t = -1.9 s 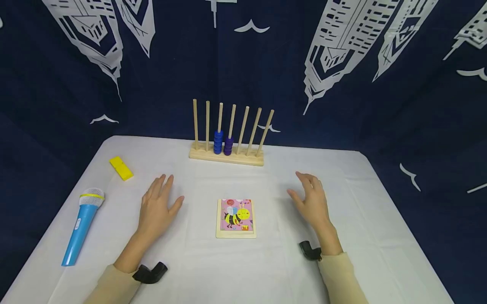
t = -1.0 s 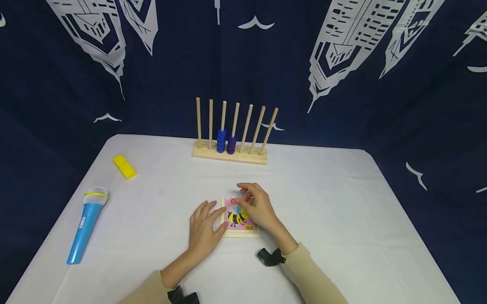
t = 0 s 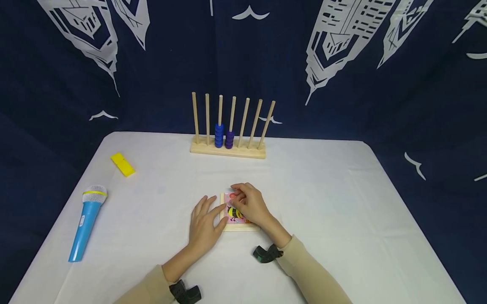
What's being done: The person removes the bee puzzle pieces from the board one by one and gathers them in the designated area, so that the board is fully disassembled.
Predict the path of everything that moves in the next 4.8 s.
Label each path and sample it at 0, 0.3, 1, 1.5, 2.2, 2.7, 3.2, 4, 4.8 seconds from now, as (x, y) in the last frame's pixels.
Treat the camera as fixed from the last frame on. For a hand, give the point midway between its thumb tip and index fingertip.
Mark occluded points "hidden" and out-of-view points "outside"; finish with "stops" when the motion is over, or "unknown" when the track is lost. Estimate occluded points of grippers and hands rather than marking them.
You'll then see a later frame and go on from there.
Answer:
pink corner puzzle piece with red patch: (229, 197) (229, 197) (229, 196) (228, 196) (272, 176) (270, 181) (269, 181) hidden (269, 182)
right hand: (236, 195) (236, 196) (235, 197) (235, 195) (277, 173) (277, 178) (276, 178) (260, 181) (243, 190)

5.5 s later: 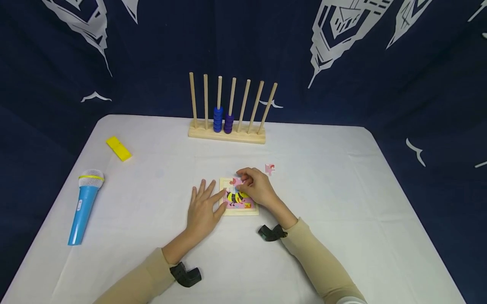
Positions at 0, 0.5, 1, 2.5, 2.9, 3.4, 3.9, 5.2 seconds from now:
pink edge puzzle piece with red tab: (237, 181) (236, 181) (237, 182) (236, 181) (236, 181) (235, 181) (250, 169) (282, 167)
right hand: (242, 181) (242, 182) (243, 182) (245, 180) (244, 178) (244, 179) (259, 166) (286, 162)

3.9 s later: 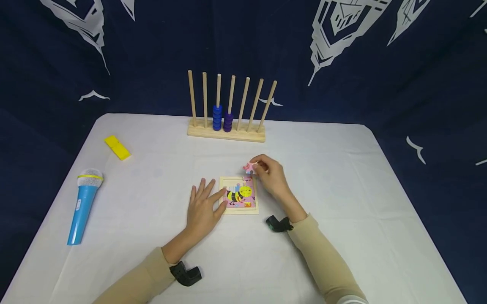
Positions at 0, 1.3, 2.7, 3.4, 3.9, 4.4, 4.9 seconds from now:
pink edge puzzle piece with red tab: (250, 168) (282, 165) stops
pink corner puzzle piece with yellow tab: (247, 182) (247, 182) (248, 181) (248, 181) (248, 180) (249, 178) (272, 167)
right hand: (258, 164) (286, 160) (248, 184) (249, 182) (250, 181) (254, 178) (279, 163)

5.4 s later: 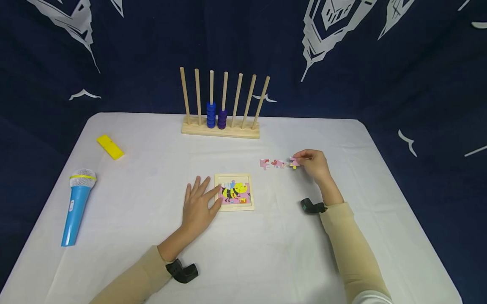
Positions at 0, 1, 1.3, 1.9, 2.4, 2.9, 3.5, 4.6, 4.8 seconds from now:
right hand: (302, 159) (294, 158) (266, 163) (226, 184) (226, 186) (227, 187) (227, 188) (227, 185) (230, 181)

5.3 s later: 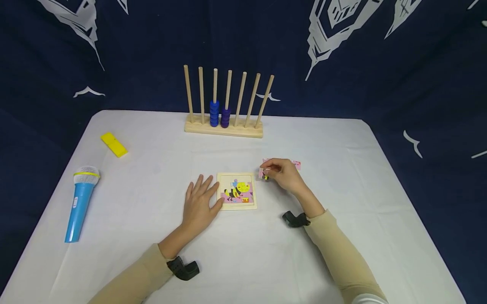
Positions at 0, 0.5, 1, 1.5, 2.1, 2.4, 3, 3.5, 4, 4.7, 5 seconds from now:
right hand: (267, 170) (275, 171) (276, 173) (269, 166) (242, 180) (237, 184) stops

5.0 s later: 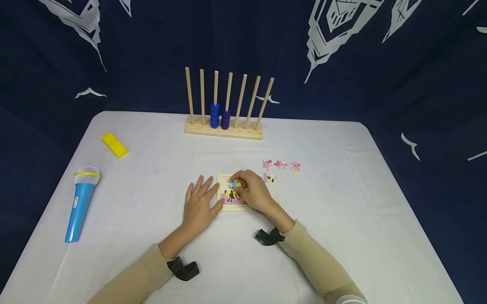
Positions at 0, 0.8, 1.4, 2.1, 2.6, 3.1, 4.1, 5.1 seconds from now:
puzzle piece with blue wing and stripes: (237, 184) (280, 171) (280, 177) stops
right hand: (239, 185) (283, 170) (288, 172) (288, 170) (269, 173) (250, 181) (249, 187) (249, 189)

